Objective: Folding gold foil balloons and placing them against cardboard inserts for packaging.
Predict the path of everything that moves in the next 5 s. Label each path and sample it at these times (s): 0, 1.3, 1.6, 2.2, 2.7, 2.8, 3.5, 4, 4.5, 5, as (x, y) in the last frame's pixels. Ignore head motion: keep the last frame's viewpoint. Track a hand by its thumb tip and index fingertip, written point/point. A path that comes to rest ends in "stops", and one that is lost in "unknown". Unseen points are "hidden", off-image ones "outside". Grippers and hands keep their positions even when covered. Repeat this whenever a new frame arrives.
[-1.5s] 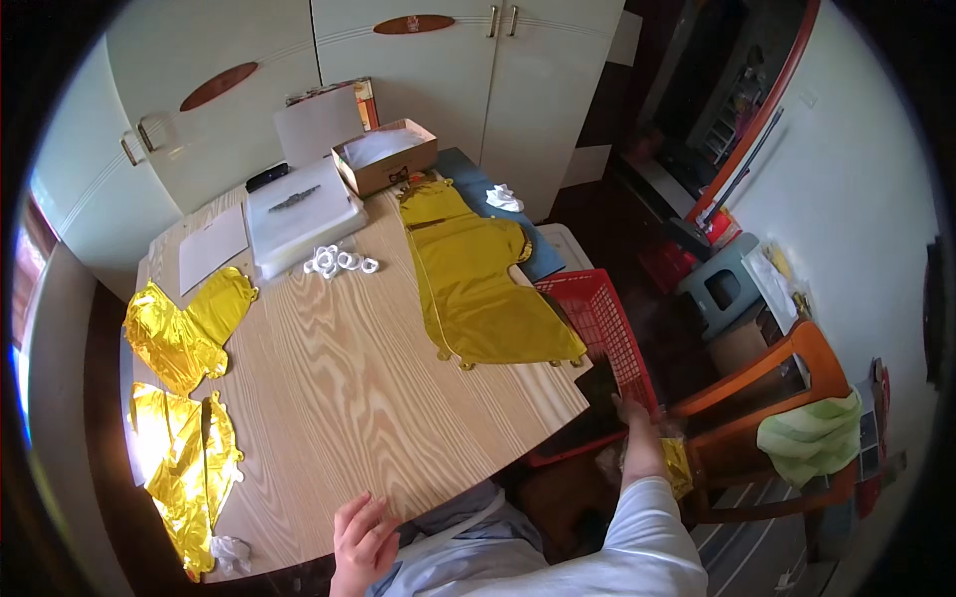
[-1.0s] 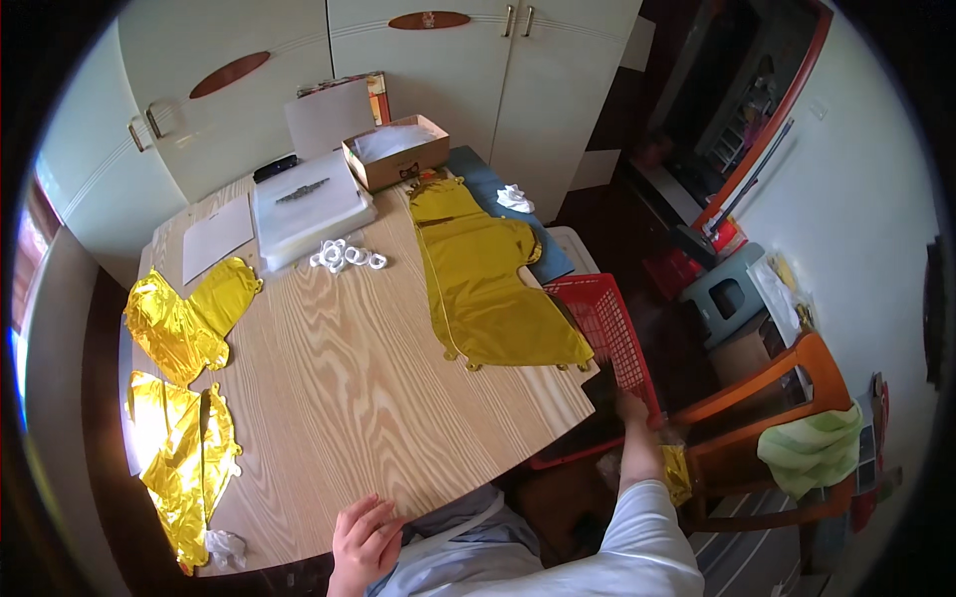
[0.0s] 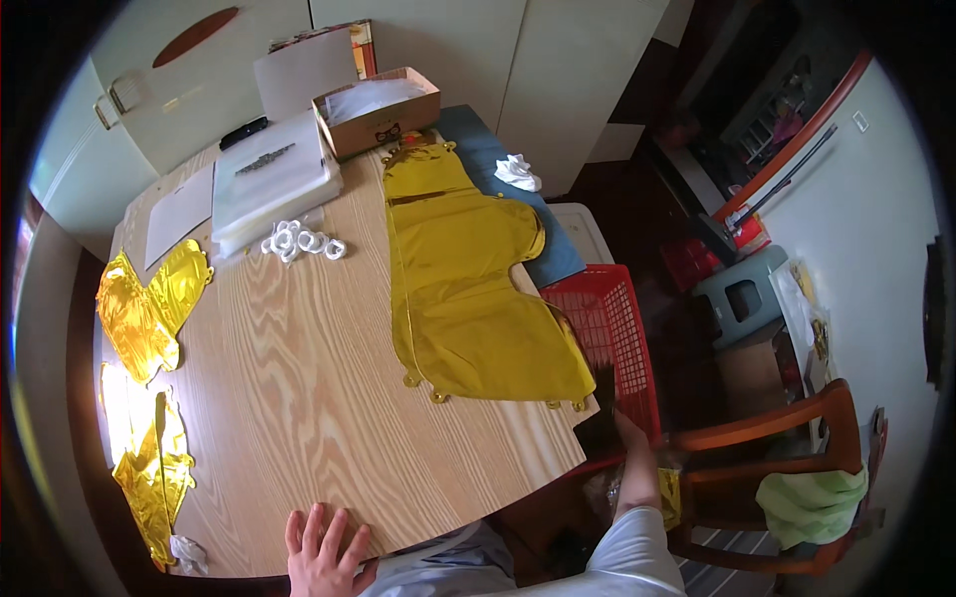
gold foil letter A balloon: (145, 455) (145, 455) (145, 455) (145, 455) (145, 455) (145, 455) (145, 455) (150, 448) (155, 447) (153, 418)
left hand: (371, 564)/(363, 530) (370, 560)/(362, 529) (435, 595)/(428, 561) (271, 543)/(272, 539) (245, 549)/(248, 548) (244, 551)/(244, 549) (152, 504)/(138, 493) (173, 473)/(165, 464) (136, 458)/(136, 457) (113, 396)/(106, 379)
right hand: (612, 402)/(596, 415) (662, 351)/(652, 366) (564, 575)/(562, 580) outside unknown

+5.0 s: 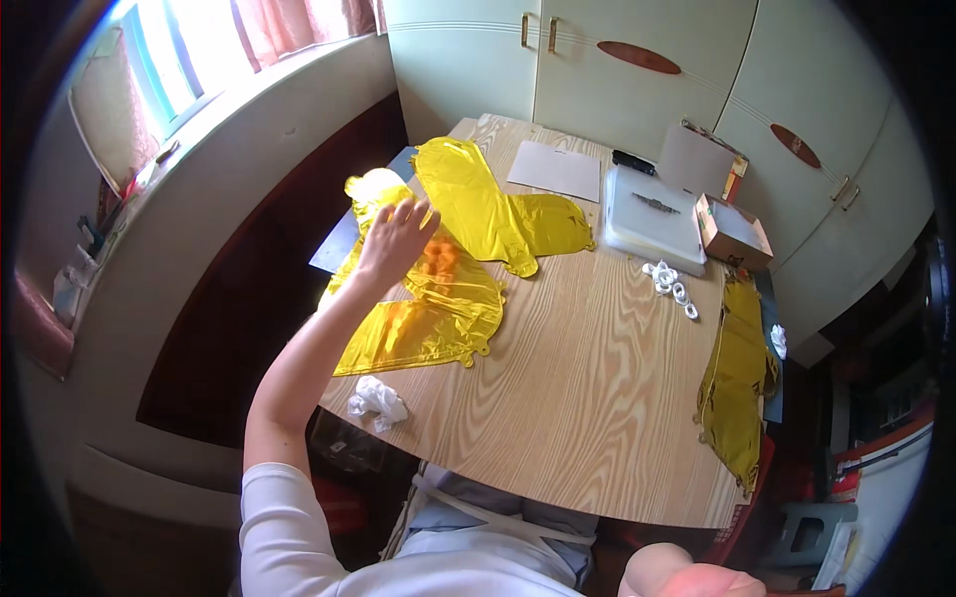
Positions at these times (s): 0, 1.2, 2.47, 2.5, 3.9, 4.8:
gold foil letter A balloon: (441, 284) (428, 286) (337, 257) (336, 255) (194, 252) (183, 321)
gold foil letter A balloon: hidden hidden (401, 339) (401, 339) (373, 299) (375, 286)
left hand: (421, 233)/(430, 217) (453, 352)/(447, 338) (293, 227)/(290, 235) (280, 225)/(277, 231) (105, 233)/(103, 237) (166, 256)/(164, 248)
right hand: outside outside (453, 358)/(462, 314) (452, 356)/(461, 314) (465, 350)/(475, 311) (389, 285)/(407, 251)

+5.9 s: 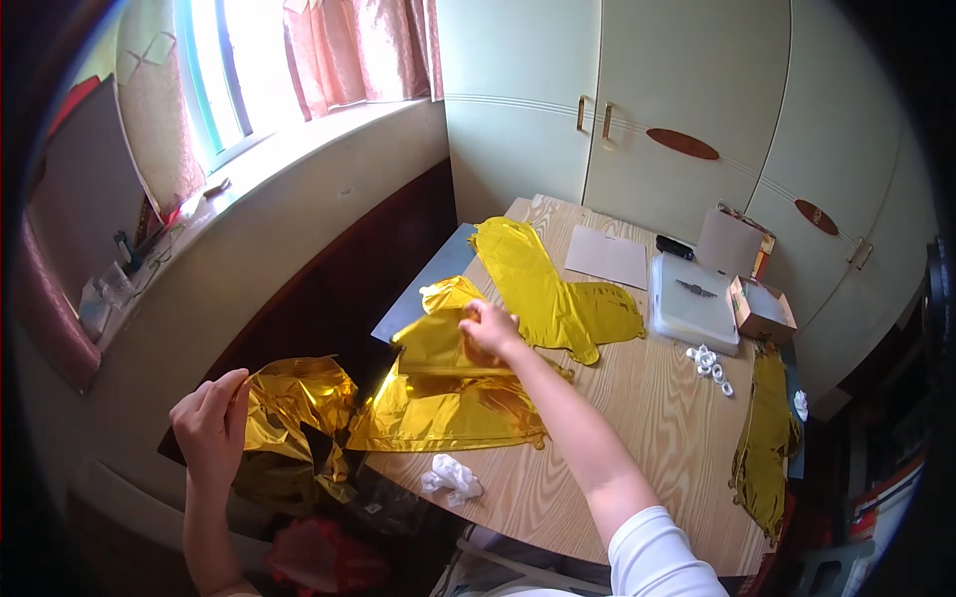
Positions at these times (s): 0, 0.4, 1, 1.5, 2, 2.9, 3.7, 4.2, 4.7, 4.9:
gold foil letter A balloon: (296, 425) (305, 432) (345, 410) (589, 407) (651, 455) (671, 463) (667, 415) stops
gold foil letter A balloon: (448, 358) (448, 360) (485, 379) stops
gold foil letter Y balloon: (766, 436) (766, 436) (766, 436) (766, 436) (766, 436) (766, 436) (772, 437) (773, 439) (782, 441) (799, 429)
left hand: (244, 381)/(241, 374) (253, 382)/(250, 373) (330, 287)/(330, 270) (619, 215)/(659, 191) (641, 365)/(636, 362) (662, 447)/(678, 407) (768, 471)/(749, 469) (765, 474)/(741, 469) (753, 476)/(758, 459) (754, 484)/(769, 448)
right hand: (460, 327)/(467, 309) (468, 340)/(473, 306) (468, 433)/(482, 360) (652, 388)/(654, 383) (713, 491)/(717, 487) (741, 480)/(745, 468) (766, 469)/(760, 475) (753, 488)/(764, 470) (794, 457)/(792, 470) (812, 443)/(807, 458)

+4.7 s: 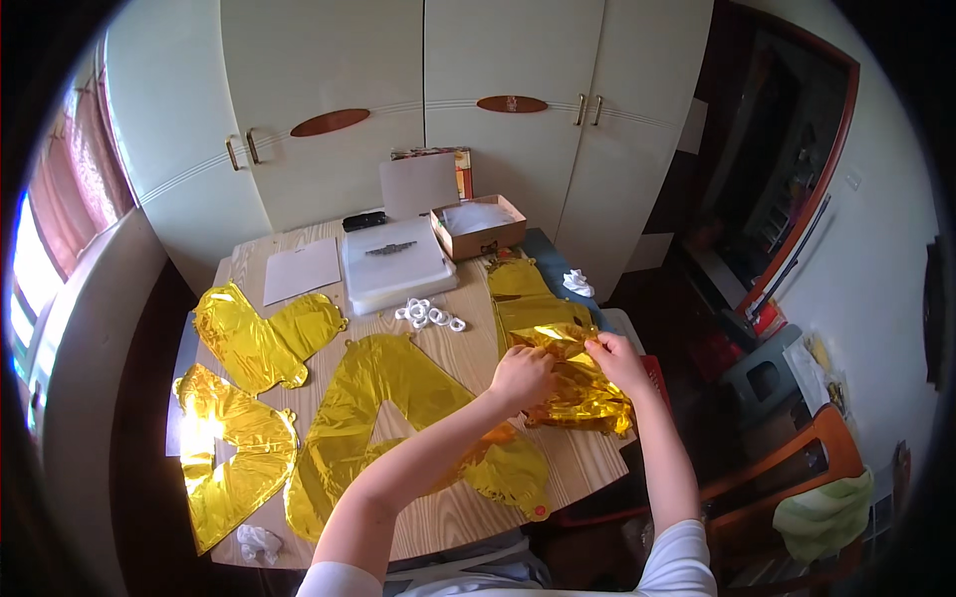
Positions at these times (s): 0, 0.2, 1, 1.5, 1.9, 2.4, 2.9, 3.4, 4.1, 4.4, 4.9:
gold foil letter Y balloon: (560, 336) (573, 314) (680, 248) (444, 447) (417, 430) (417, 416) (422, 437) (418, 432) (421, 408) stops
gold foil letter Y balloon: (266, 340) (266, 340) (266, 340) (266, 340) (266, 340) (266, 340) (266, 340) (266, 340) (266, 340) (266, 340) (229, 344)
left hand: (551, 384)/(546, 366) (561, 389)/(556, 347) (555, 372)/(540, 322) (435, 434)/(408, 371) (381, 405)/(369, 360) (374, 383)/(367, 351) (379, 412)/(372, 381) (368, 407)/(360, 376) (375, 418)/(367, 383) (330, 406)/(321, 373) (250, 387)/(246, 369)
right hand: (586, 342)/(597, 354) (598, 317)/(605, 334) (693, 244)/(689, 251) (438, 546)/(429, 537) (423, 541)/(417, 529) (419, 541)/(409, 524) (477, 459)/(477, 425) (475, 445)/(477, 404) (462, 448)/(462, 408) (358, 414)/(350, 382) (285, 383)/(280, 375)

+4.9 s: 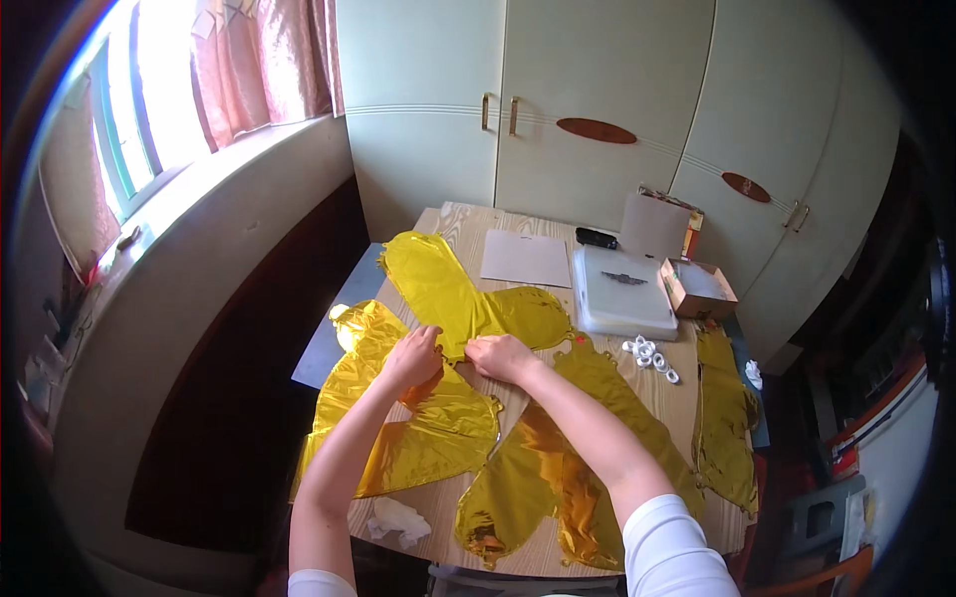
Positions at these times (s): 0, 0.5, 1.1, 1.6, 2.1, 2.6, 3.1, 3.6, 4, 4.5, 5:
gold foil letter Y balloon: (463, 306) (461, 308) (459, 301) (458, 301) (448, 275) (478, 319) (471, 415) (537, 451) (650, 429) (607, 466) (613, 460)
left hand: (436, 351)/(437, 331) (436, 355)/(438, 347) (442, 357)/(448, 327) (445, 360)/(447, 333) (445, 358)/(448, 332) (446, 358)/(443, 345) (495, 401)/(497, 417) (519, 403)/(532, 403) (608, 417)/(646, 392) (570, 495)/(581, 485) (565, 459)/(552, 415)
right hand: (476, 362)/(474, 353) (480, 349)/(479, 345) (475, 347)/(476, 334) (483, 336)/(485, 333) (507, 287)/(512, 285) (557, 326)/(562, 322) (534, 455)/(531, 445) (574, 541)/(580, 442) (606, 511)/(688, 488) (648, 545)/(643, 540) (635, 559)/(629, 554)

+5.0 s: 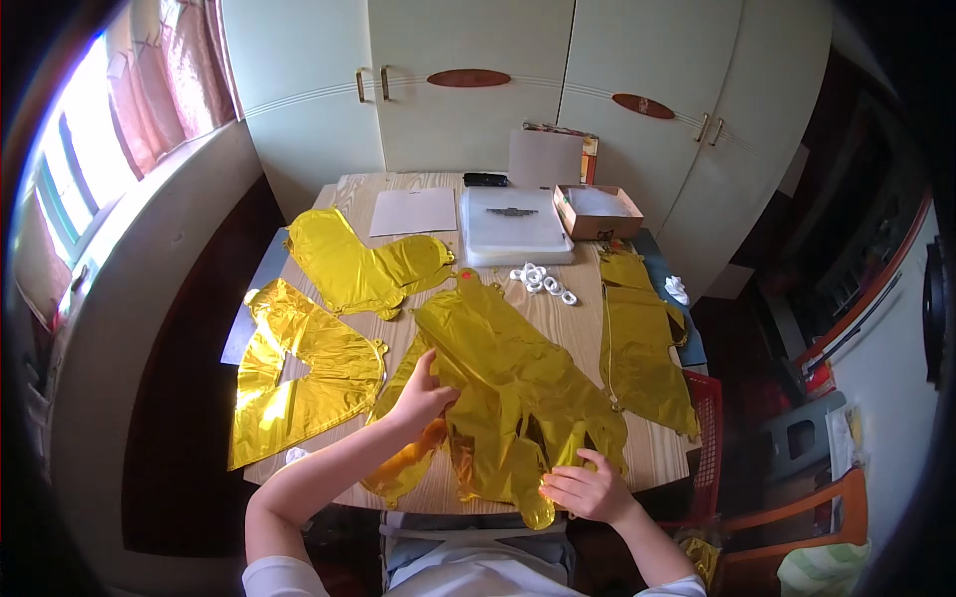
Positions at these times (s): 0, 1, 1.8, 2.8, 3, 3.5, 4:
gold foil letter Y balloon: (500, 388) (508, 387) (500, 374) stops
left hand: (456, 393)/(441, 352) (496, 433)/(499, 381) (501, 437)/(498, 386) (504, 438)/(501, 386) (503, 437)/(501, 385) (505, 438)/(503, 384) (501, 431)/(508, 393)
right hand: (553, 494)/(545, 489) (551, 500)/(539, 490) (489, 291)/(492, 276) (491, 287)/(490, 282) (494, 291)/(497, 280) (510, 293)/(509, 291) (499, 289)/(499, 276)

